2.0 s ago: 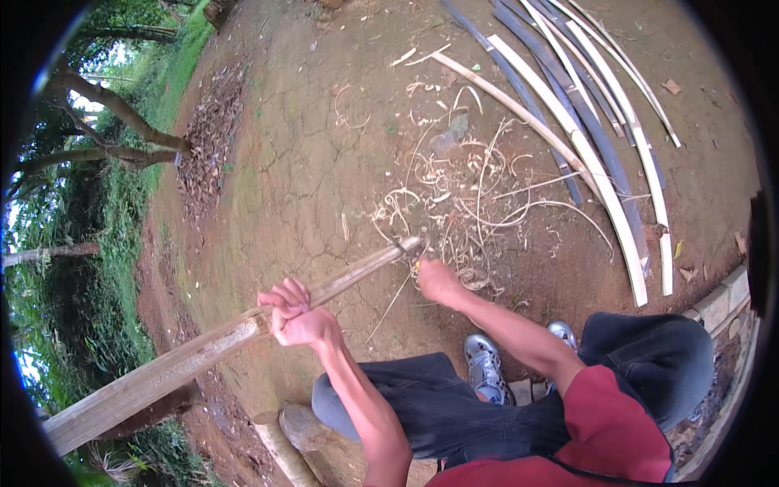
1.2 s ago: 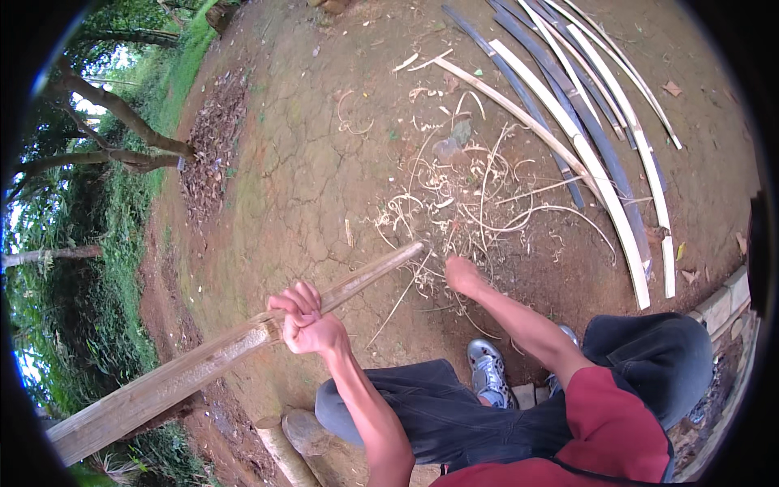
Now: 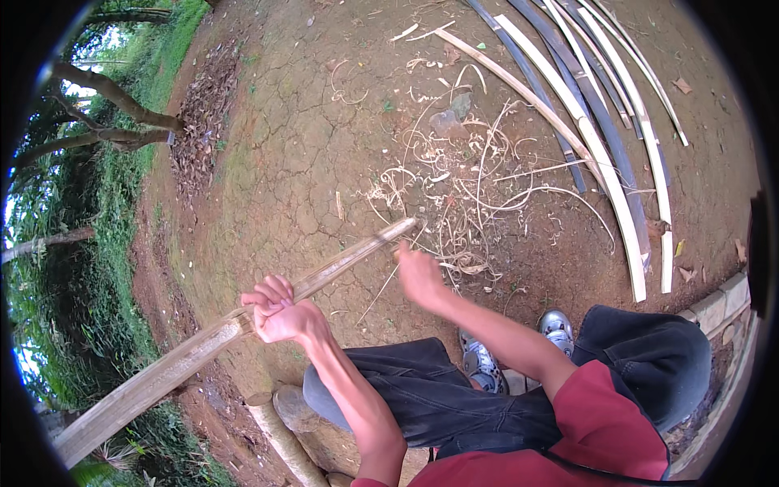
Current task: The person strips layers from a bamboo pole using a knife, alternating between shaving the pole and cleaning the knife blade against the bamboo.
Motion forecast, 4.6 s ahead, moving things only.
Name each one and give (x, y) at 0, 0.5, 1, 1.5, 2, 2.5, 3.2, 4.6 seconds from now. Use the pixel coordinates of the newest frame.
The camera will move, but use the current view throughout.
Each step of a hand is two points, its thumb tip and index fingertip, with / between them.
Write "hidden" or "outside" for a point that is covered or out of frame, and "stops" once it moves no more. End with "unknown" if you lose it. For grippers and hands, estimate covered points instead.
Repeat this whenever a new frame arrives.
left hand: (268, 299)/(267, 309) (260, 295)/(260, 304) (272, 296)/(269, 306) (285, 287)/(278, 298) (279, 284)/(275, 293) (268, 287)/(269, 293) (269, 293)/(271, 305) (268, 294)/(270, 305)
right hand: (408, 259)/(407, 252) (406, 264)/(403, 256) (396, 281)/(397, 272) (419, 252)/(423, 243) (415, 248)/(419, 238) (407, 254)/(412, 245) (420, 253)/(422, 245) (414, 247)/(413, 242)

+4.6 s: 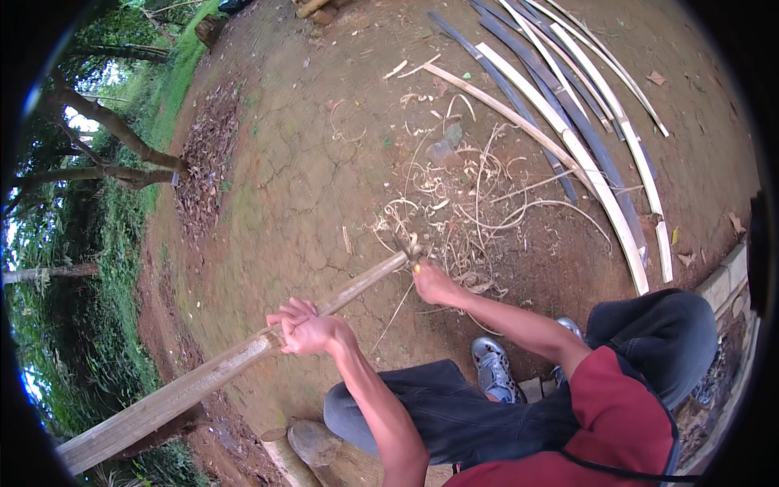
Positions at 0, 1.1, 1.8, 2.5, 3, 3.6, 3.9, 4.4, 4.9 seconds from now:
left hand: (288, 317)/(291, 327) (290, 306)/(296, 320) (296, 304)/(290, 313) (192, 233)/(232, 227) (327, 198)/(356, 241) (363, 349)/(391, 340) (277, 338)/(286, 300) (230, 359)/(226, 341) (207, 301)/(216, 286)
right hand: (421, 273)/(420, 267) (437, 263)/(442, 255) (432, 274)/(436, 265) (398, 96)/(413, 92) (333, 41)/(367, 39) (474, 154)/(481, 158) (471, 196)/(478, 200) (452, 215)/(454, 223) (501, 267)/(490, 276)

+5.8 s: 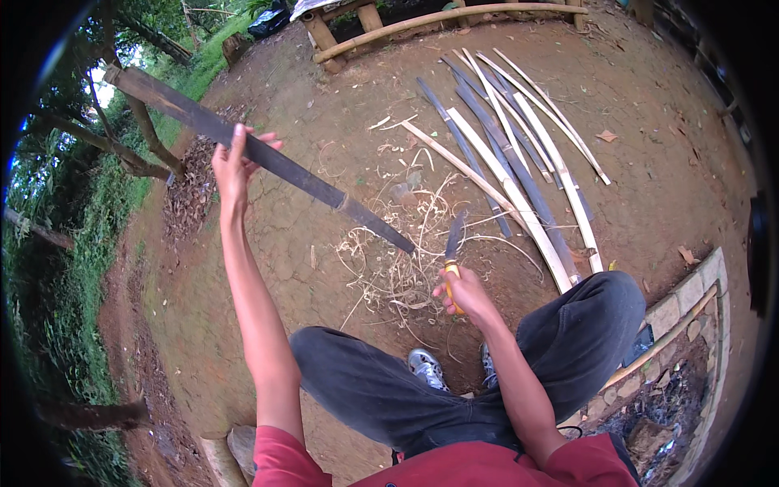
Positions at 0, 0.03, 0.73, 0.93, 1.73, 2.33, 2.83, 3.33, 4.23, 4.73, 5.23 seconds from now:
left hand: (234, 126)/(246, 132) (226, 124)/(240, 128) (218, 101)/(260, 113) (225, 96)/(267, 109) (212, 112)/(257, 123) (220, 103)/(265, 113) (214, 110)/(246, 120) (216, 102)/(248, 114) (218, 102)/(260, 120) (193, 127)/(231, 135) (221, 120)/(267, 130)
right hand: (447, 272)/(442, 275) (446, 275)/(443, 278) (372, 231)/(379, 219) (381, 236)/(387, 225) (376, 243)/(385, 236) (395, 254)/(398, 244) (407, 263)/(409, 260) (429, 272)/(434, 270) (374, 248)/(382, 239) (364, 240)/(370, 234) (406, 249)/(410, 246)

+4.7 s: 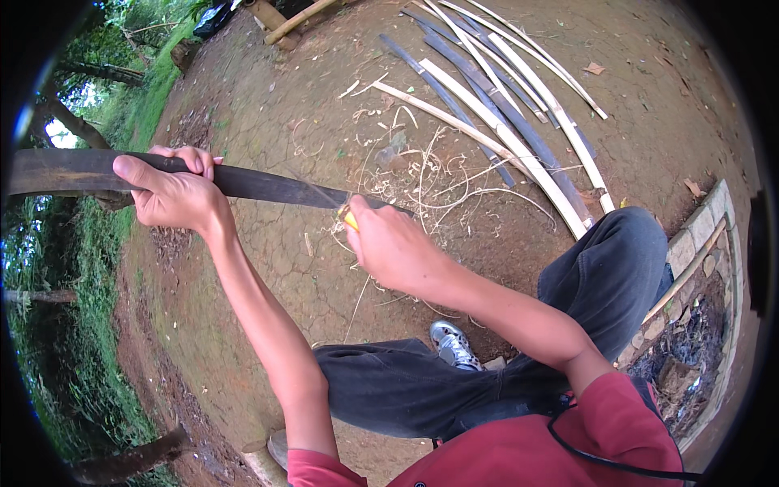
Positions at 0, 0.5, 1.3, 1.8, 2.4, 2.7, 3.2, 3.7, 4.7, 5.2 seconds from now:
left hand: (118, 161)/(170, 150) (133, 145)/(203, 133) (124, 166)/(193, 148) (117, 177)/(177, 159) (121, 171)/(185, 156) (126, 161)/(195, 144) (115, 188)/(174, 170) (119, 194)/(181, 173) (116, 189)/(182, 166) (127, 148)/(191, 140)
right hand: (360, 229)/(366, 218) (409, 223)/(413, 219) (394, 232)/(396, 223) (392, 234)/(399, 225) (409, 237)/(411, 232) (420, 231)/(424, 228) (387, 231)/(391, 221) (397, 229)/(400, 222) (421, 236)/(421, 231) (439, 238)/(441, 235)

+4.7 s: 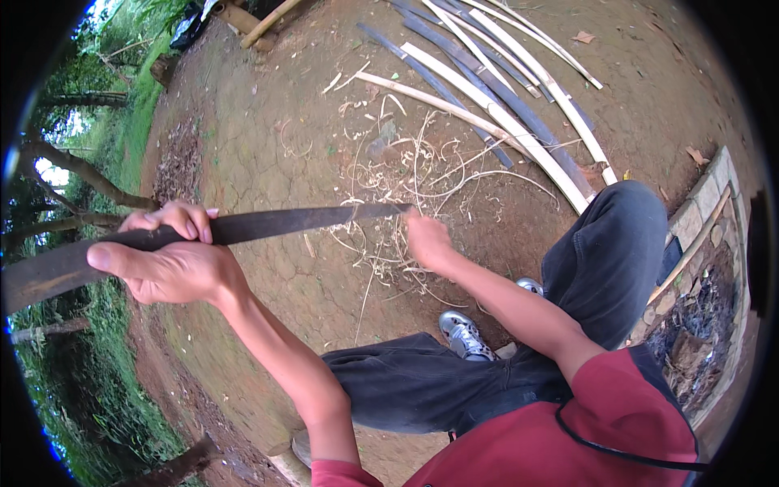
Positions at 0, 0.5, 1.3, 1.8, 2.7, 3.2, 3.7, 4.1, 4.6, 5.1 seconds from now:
left hand: (93, 263)/(152, 217) (91, 223)/(155, 191) (94, 195)/(141, 181) (105, 191)/(151, 187) (142, 227)/(173, 185) (301, 261)/(335, 289) (350, 268)/(382, 254) (295, 305)/(297, 286) (237, 383)/(229, 373) (192, 404)/(186, 394)
right hand: (419, 231)/(418, 225) (439, 227)/(441, 224) (297, 76)/(307, 75) (51, 170)/(76, 134) (45, 138)/(72, 96) (65, 87)/(96, 63) unknown

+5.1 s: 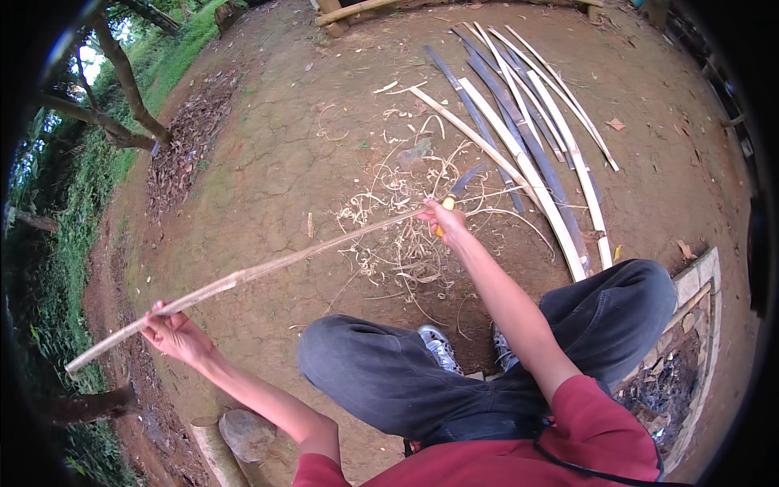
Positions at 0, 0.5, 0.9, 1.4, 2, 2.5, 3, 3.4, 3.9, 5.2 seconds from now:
left hand: (148, 323)/(145, 311) (147, 168)/(158, 168) (169, 63)/(202, 79) (206, 26)/(255, 62) (174, 65)/(212, 79) (167, 84)/(189, 93) (152, 105)/(163, 109) (121, 127)/(147, 127) (104, 152)/(135, 148) (99, 156)/(137, 152)
right hand: (425, 203)/(426, 210) (429, 199)/(425, 200) (399, 186)/(404, 192) (363, 188)/(376, 192) (387, 245)/(395, 247) (415, 254)/(415, 253) (393, 245)/(399, 242) (394, 242)/(395, 238) (381, 244)/(381, 241) (384, 251)/(382, 246)

